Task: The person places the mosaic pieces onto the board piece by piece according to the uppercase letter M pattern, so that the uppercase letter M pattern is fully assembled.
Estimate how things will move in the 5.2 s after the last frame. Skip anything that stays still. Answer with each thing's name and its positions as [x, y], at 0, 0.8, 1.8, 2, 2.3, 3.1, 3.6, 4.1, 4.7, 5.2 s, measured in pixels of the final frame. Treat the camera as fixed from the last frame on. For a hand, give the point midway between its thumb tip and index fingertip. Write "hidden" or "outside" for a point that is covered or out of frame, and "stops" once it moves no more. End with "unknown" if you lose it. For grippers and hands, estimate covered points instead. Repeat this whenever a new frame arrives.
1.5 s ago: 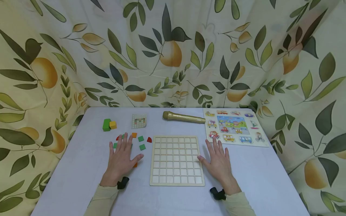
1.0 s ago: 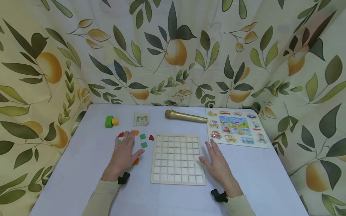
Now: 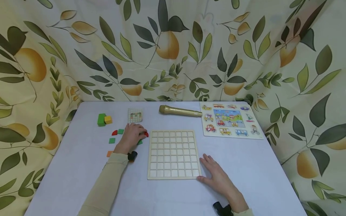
red quarter-circle mosaic piece: [146, 134] [153, 131] [187, 144] stops
green square mosaic piece: [137, 133] [137, 133] [137, 133] [137, 133] [137, 133] [137, 133] [137, 133] [137, 133] [144, 129] [158, 131]
left hand: [153, 134] [160, 132] [192, 145] [192, 146] [192, 146] [176, 137] [145, 132] [144, 135] [151, 131] [164, 132]

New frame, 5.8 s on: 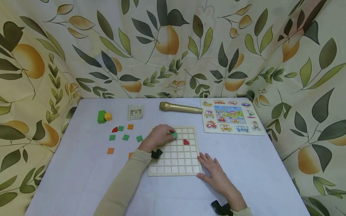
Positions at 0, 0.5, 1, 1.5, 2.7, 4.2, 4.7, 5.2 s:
green square mosaic piece: [175, 135] [180, 141] stops
orange square mosaic piece: [130, 127] [130, 127] [130, 127] [130, 127] hidden [130, 128] [134, 126] [144, 126]
left hand: [181, 135] [186, 140] [187, 142] [187, 142] [155, 130] [137, 128] [141, 126] [151, 127]

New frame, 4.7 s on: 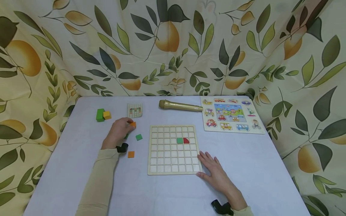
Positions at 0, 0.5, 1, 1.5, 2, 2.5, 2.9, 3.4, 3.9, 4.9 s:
orange square mosaic piece: [134, 125] [144, 125] [158, 129] [168, 135] [174, 140] stops
left hand: [140, 125] [150, 126] [164, 130] [175, 136] [180, 140] [180, 141] [181, 142] [173, 135] [152, 129] [126, 127]

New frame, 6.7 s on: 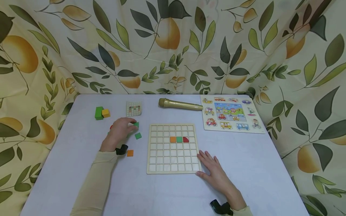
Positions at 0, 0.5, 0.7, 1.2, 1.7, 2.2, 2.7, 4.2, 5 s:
green square mosaic piece: [136, 124] [153, 130] [158, 133] [166, 137] stops
left hand: [143, 126] [160, 131] [165, 133] [172, 138] [174, 140] [174, 140] [173, 140] [124, 126] [122, 129]

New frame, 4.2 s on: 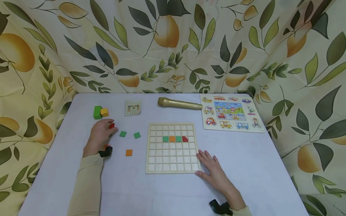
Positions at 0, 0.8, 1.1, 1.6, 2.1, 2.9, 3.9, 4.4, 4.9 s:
red quarter-circle mosaic piece: [111, 126] [113, 126] [116, 125] [134, 127] [149, 131] [159, 137] stops
left hand: [122, 125] [121, 128] [124, 127] [142, 129] [157, 133] [168, 139] [165, 139] [151, 134] [145, 136]

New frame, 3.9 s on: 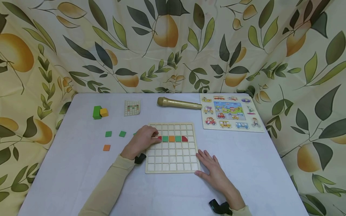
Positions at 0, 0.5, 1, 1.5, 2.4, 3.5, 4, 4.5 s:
green square mosaic piece: [135, 134] [135, 134] [136, 134] [136, 134] [146, 128] [180, 143] [185, 145] [185, 145]
left hand: [165, 138] [150, 134] [144, 136] [143, 135] [154, 129] [187, 144] [192, 146] [192, 147]

